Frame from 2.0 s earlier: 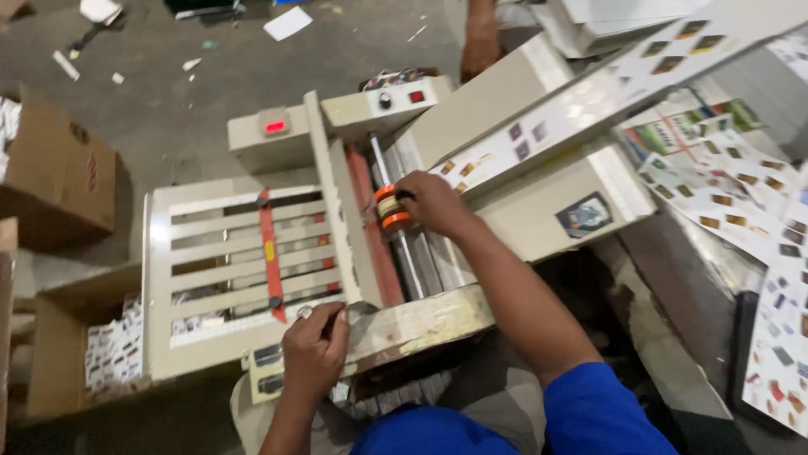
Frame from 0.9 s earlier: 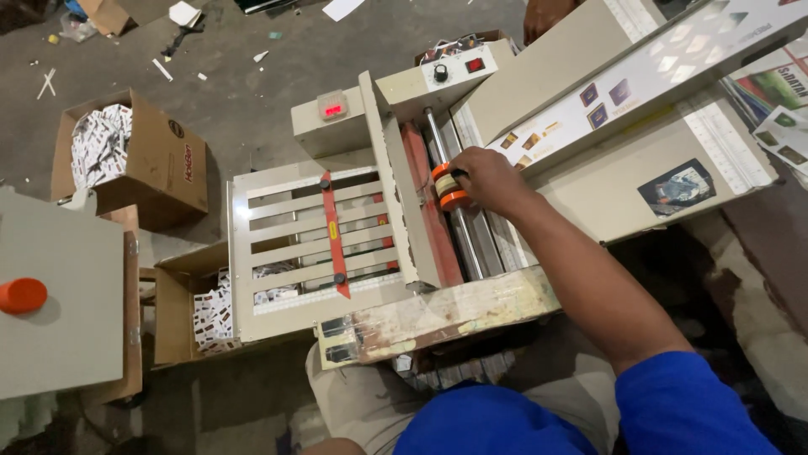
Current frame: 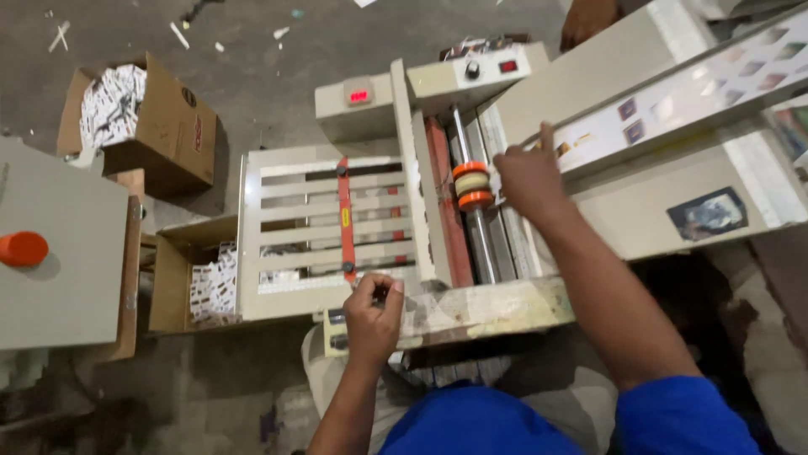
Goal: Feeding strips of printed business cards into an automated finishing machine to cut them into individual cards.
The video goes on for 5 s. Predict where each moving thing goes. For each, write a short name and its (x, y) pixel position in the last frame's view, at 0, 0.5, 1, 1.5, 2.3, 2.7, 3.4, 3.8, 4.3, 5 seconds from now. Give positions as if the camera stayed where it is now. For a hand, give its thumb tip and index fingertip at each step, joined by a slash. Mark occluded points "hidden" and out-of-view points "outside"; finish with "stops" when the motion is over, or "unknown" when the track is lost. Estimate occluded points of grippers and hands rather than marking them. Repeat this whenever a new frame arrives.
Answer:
small black cloth: (495, 155) (501, 148) outside outside outside outside outside outside hidden hidden
stack of printed card strips: (688, 95) (688, 95) (750, 63) (778, 75) (726, 98) (773, 80) (750, 87) (766, 85) (745, 91) (711, 101)
left hand: (397, 281)/(395, 290) (406, 293)/(404, 306) (617, 175)/(603, 143) (652, 184)/(627, 154) (644, 183)/(630, 152) (645, 183)/(632, 153) (637, 180)/(618, 161) (633, 179)/(613, 165) (636, 179)/(616, 163) (655, 183)/(649, 157)
right hand: (504, 179)/(499, 166) (502, 154)/(494, 141) outside outside outside outside outside outside outside outside

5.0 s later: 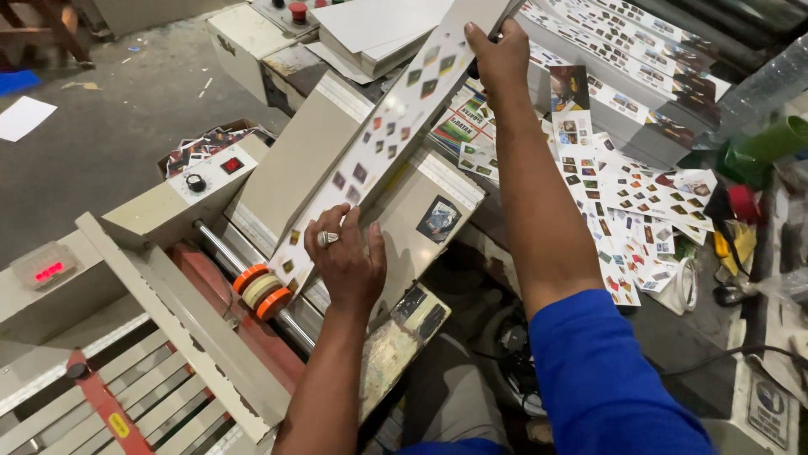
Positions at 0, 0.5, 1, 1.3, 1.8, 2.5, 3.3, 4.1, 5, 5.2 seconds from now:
small black cloth: hidden (476, 67) (513, 70) (535, 72) (355, 224) (250, 257) (247, 272) stops
left hand: (374, 227)/(358, 210) (375, 226)/(358, 210) (377, 227)/(362, 210) (380, 229)/(366, 211) (371, 246)/(354, 226) (8, 330)/outside (94, 298)/(88, 295) (90, 300)/(94, 295) (96, 294)/(95, 290) (90, 298)/(89, 293)
right hand: (472, 30)/(480, 27) (473, 25)/(477, 33) (482, 30)/(511, 22) (559, 42)/(545, 43) (367, 192)/(341, 188) (248, 267)/(237, 255) (247, 280)/(234, 271) stops

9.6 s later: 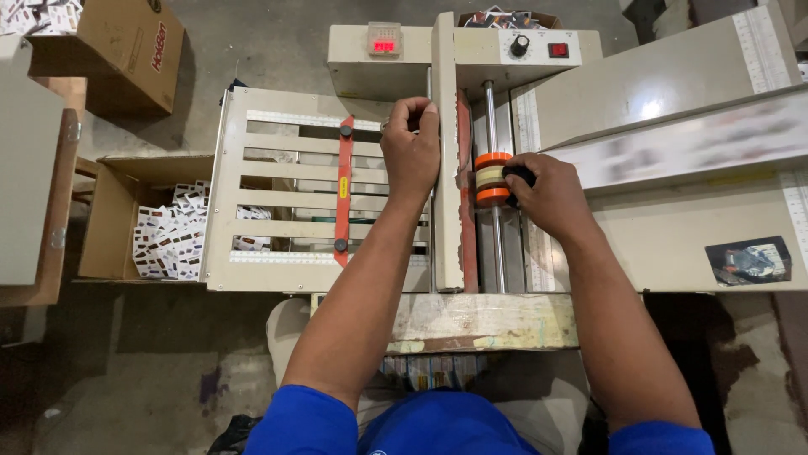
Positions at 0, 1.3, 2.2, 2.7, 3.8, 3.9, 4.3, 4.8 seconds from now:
small black cloth: (519, 174) (520, 174) (519, 174) (522, 163) (517, 146) (522, 148) (530, 160) (510, 170)
left hand: (433, 107)/(433, 105) (434, 107)/(433, 105) (434, 105)/(433, 105) (443, 105)/(436, 93) (516, 153)/(508, 131) (515, 151)/(506, 140) (471, 113)/(470, 105) (432, 107)/(428, 101)
right hand: (512, 182)/(509, 168) (511, 183)/(510, 168) (512, 181)/(510, 167) (520, 163)/(522, 139) (523, 160)/(525, 135) (517, 163)/(525, 133) (517, 163)/(520, 145) (507, 178)/(503, 162)

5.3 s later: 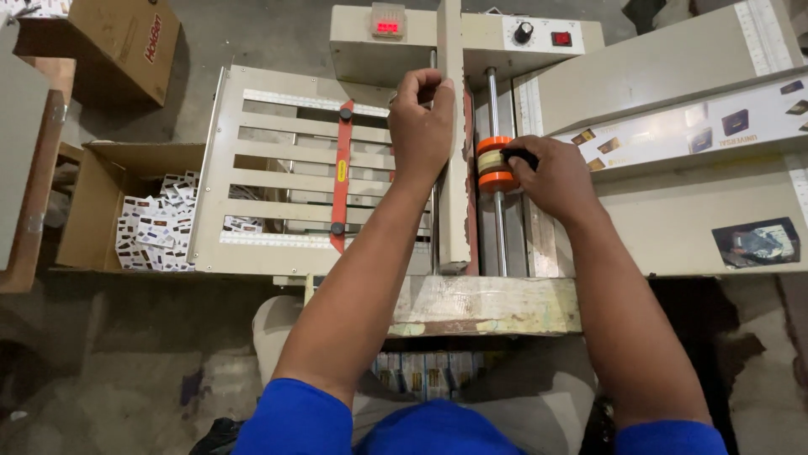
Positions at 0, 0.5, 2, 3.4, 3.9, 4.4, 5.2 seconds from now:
small black cloth: (519, 157) (520, 156) (544, 149) (529, 165) (530, 163) (525, 155) (546, 145)
left hand: (446, 86)/(444, 82) (450, 81)/(448, 79) (447, 88)/(444, 83) (464, 91)/(461, 85) (463, 91)/(460, 86) (451, 88)/(446, 76) (451, 81)/(455, 87)
right hand: (518, 164)/(513, 149) (520, 167)/(515, 150) (550, 159)/(547, 147) (527, 174)/(527, 157) (536, 175)/(526, 155) (521, 170)/(514, 151) (540, 156)/(539, 136)

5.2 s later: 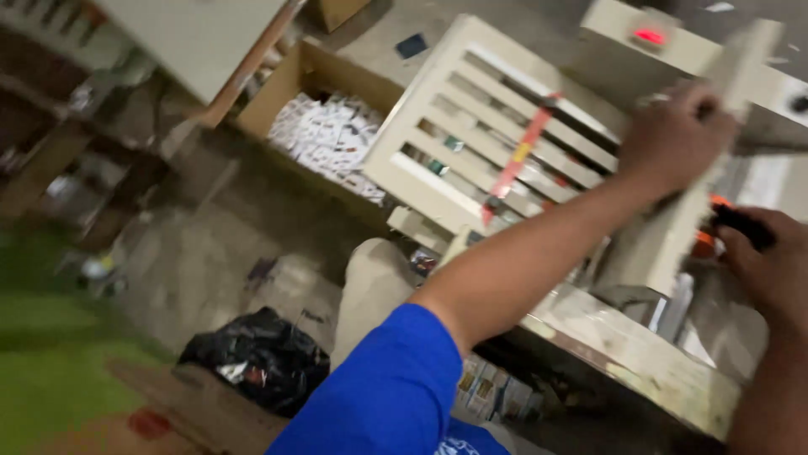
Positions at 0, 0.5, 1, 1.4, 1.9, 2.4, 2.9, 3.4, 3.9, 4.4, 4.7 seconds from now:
small black cloth: (745, 227) (775, 243) (736, 224) (731, 226) (730, 228) (728, 229) (732, 228) (729, 227) (733, 227) (731, 227) (722, 227)
left hand: (723, 116)/(712, 125) (767, 147)/(751, 141) (723, 119)/(710, 112) (721, 116)/(707, 112) (720, 118)/(707, 114) (724, 118)/(709, 115) (723, 118)/(709, 114) (724, 120)/(720, 108) (722, 123)/(734, 100) (725, 126)/(738, 101) (725, 130)/(734, 104)
right hand: (730, 236)/(741, 215) (755, 246)/(755, 225) (723, 236)/(731, 212) (722, 236)/(728, 212) (723, 238)/(728, 214) (721, 238)/(726, 215) (721, 240)/(727, 214) (722, 239)/(728, 216) (723, 240)/(727, 215) (723, 239)/(725, 217) (709, 236)/(714, 217)

